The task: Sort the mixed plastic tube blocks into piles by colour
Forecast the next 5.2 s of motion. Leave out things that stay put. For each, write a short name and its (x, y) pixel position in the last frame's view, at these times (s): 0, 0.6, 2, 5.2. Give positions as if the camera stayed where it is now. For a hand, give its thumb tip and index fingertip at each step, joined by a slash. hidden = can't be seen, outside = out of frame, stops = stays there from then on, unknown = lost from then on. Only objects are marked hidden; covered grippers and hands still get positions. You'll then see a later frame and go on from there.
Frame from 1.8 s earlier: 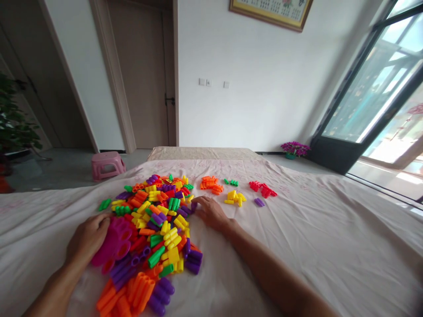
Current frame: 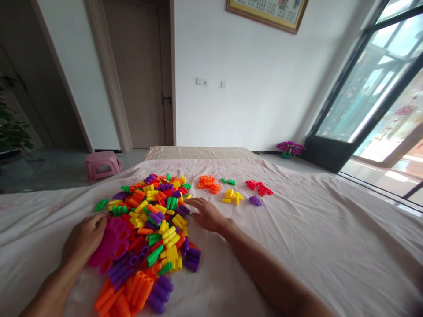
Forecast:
purple tube block: (184, 210) (199, 205) (263, 212) hidden
right hand: (198, 211)/(189, 201) (203, 209)/(197, 202) (201, 244)/(203, 237) (221, 175)/(225, 169)

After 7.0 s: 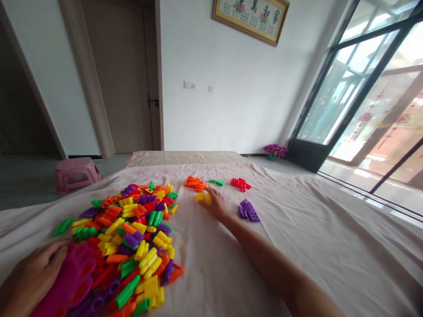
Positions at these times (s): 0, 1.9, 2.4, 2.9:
green tube block: (172, 195) (172, 195) (185, 184) hidden
right hand: (202, 202)/(206, 189) (183, 195)/(179, 191) (192, 188)/(190, 190) unknown

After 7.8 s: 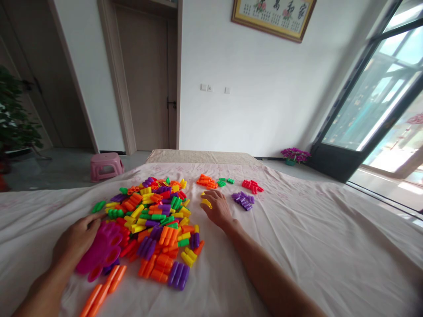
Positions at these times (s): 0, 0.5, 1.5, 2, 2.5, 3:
yellow tube block: (186, 203) (191, 202) (212, 196) hidden hidden hidden
yellow tube block: (196, 229) (196, 229) (196, 229) (197, 226) (191, 215) (194, 207)
right hand: (201, 206)/(200, 198) (194, 204)/(195, 203) (200, 210)/(195, 209) (198, 233)/(195, 226) (190, 210)/(192, 218) (192, 210)/(195, 212)

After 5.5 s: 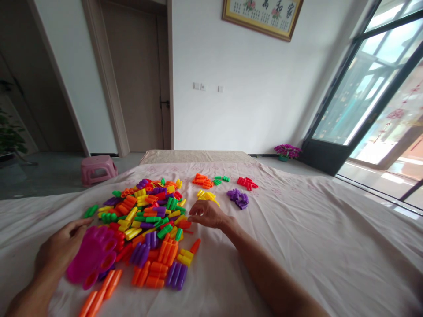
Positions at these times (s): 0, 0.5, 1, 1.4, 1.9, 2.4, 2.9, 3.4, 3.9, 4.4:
orange tube block: (184, 225) (198, 195) (213, 186) (205, 187) (193, 188) stops
yellow tube block: hidden hidden (182, 202) (182, 202) (182, 202) (185, 205) (193, 199) (208, 194) hidden hidden
right hand: (189, 219)/(190, 216) (200, 198)/(203, 201) (215, 189)/(216, 190) (211, 183)/(210, 180) (197, 196)/(190, 194) (188, 207)/(185, 206) (197, 199)/(195, 200) (210, 197)/(207, 193) (190, 211)/(188, 212) (186, 220)/(186, 220)

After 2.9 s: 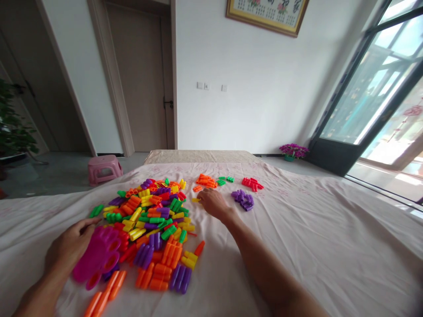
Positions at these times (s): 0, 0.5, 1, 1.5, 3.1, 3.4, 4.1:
yellow tube block: (196, 200) (212, 195) hidden hidden hidden hidden hidden
yellow tube block: hidden (186, 220) (186, 220) (186, 219) (201, 216) stops
right hand: (201, 200)/(199, 200) (214, 198)/(211, 194) (194, 212)/(192, 213) (189, 221)/(190, 221) (208, 204)/(206, 206) (210, 203)/(203, 200) (207, 206)/(201, 203)

